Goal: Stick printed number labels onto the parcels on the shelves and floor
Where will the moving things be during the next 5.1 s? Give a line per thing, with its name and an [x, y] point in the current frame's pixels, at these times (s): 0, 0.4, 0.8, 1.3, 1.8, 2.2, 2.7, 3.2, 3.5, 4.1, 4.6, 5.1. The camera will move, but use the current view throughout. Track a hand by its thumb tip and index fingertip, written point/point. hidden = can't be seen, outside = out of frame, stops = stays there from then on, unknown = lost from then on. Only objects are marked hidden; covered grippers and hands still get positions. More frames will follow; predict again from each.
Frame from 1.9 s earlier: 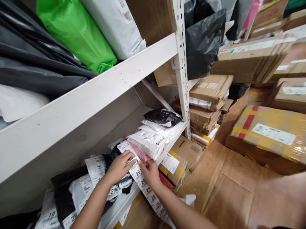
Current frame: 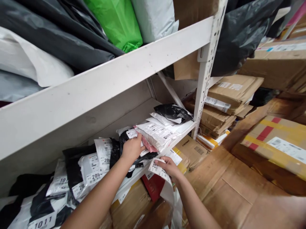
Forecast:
long strip of number labels: [165, 179] [168, 177] [166, 181] [168, 186] [165, 191] [164, 188] [164, 189] [170, 188] [180, 190] [168, 184] [176, 185] [186, 180]
left hand: [145, 145]/[142, 140] [146, 153]/[147, 155] [148, 154]/[149, 157] [148, 148]/[154, 146] [154, 149]/[154, 147] [154, 148]/[152, 145] [153, 146]/[151, 146] [150, 146]/[150, 146] [153, 147]/[150, 146] [154, 157]/[155, 151] [156, 153]/[154, 148] [155, 143]/[164, 140]
right hand: [155, 161]/[159, 166] [157, 158]/[158, 155] [156, 161]/[160, 160] [157, 157]/[156, 151] [156, 151]/[156, 153] [156, 151]/[157, 153] [157, 155]/[158, 159] [159, 163]/[158, 163] [169, 179]/[169, 175] [166, 165]/[167, 161] [173, 168]/[172, 162] [176, 156]/[172, 151]

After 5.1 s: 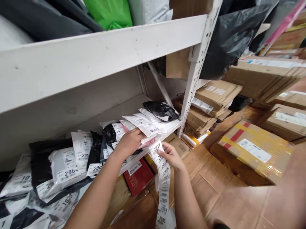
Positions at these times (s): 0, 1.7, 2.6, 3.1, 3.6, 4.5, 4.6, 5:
long strip of number labels: [164, 176] [178, 160] hidden hidden [160, 172] [174, 173] [176, 169] [193, 168]
white plastic mailer: [141, 127] hidden hidden hidden [133, 127] [136, 129] [136, 130] [144, 127]
right hand: [158, 152]/[155, 148] [175, 152]/[174, 144] unknown

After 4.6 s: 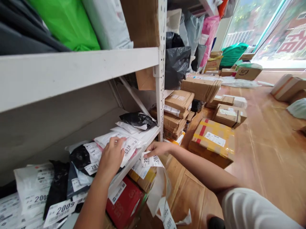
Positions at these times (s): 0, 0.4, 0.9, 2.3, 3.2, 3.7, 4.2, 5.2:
long strip of number labels: [159, 170] [174, 165] [168, 165] [178, 164] [163, 159] [160, 160] [177, 154] [175, 146]
white plastic mailer: [115, 142] [114, 142] [108, 141] stops
number label 2018: [127, 149] [123, 149] [118, 148] stops
number label 2019: hidden [149, 148] [141, 135] [136, 137] hidden hidden hidden hidden
number label 2021: hidden hidden hidden hidden hidden hidden [146, 152] [147, 130]
left hand: [122, 149]/[127, 142] [144, 136]/[139, 135] [142, 132]/[143, 137] [140, 132]/[134, 129] [143, 126]/[142, 129] [141, 126]/[139, 128] [140, 128]/[139, 129] [154, 129]/[155, 129]
right hand: [145, 158]/[150, 159] [158, 146]/[153, 147] [146, 131]/[148, 135] [158, 142]/[161, 141] [144, 128]/[142, 130] [141, 130]/[145, 133] [160, 146]/[163, 144] [160, 123]/[156, 126]

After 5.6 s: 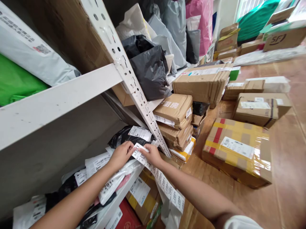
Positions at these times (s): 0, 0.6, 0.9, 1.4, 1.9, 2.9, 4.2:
long strip of number labels: [163, 180] [162, 181] [163, 183] [166, 189] [186, 186] outside [181, 198]
number label 2021: [137, 150] [138, 151] [138, 151] [138, 150] [138, 144] [140, 141] [140, 141]
left hand: [136, 147]/[133, 150] [136, 147]/[134, 150] [136, 148]/[134, 150] [135, 147]/[134, 150] [140, 158]/[141, 149] [184, 208]/[187, 215] [193, 212]/outside
right hand: [139, 149]/[142, 154] [145, 148]/[151, 157] [148, 148]/[154, 157] [150, 158]/[156, 166] [181, 170]/[185, 172] [187, 209]/[188, 210] [183, 190]/[181, 185]

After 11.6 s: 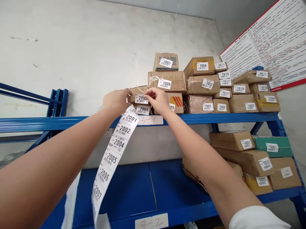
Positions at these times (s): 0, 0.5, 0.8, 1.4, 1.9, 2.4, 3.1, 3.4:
long strip of number labels: [114, 153] [122, 146] [121, 148] [119, 151] [123, 149] [125, 154] [125, 154] [143, 157]
left hand: [135, 102]/[129, 97] [132, 102]/[130, 99] [132, 102]/[131, 99] [132, 102]/[131, 97] [133, 101]/[132, 97] [132, 102]/[133, 98] [132, 103]/[133, 97] [141, 101]/[138, 95]
right hand: [145, 96]/[145, 97] [144, 97]/[140, 89] [142, 101]/[139, 97] [140, 99]/[144, 92] [148, 93]/[149, 91] [146, 92]/[144, 94] stops

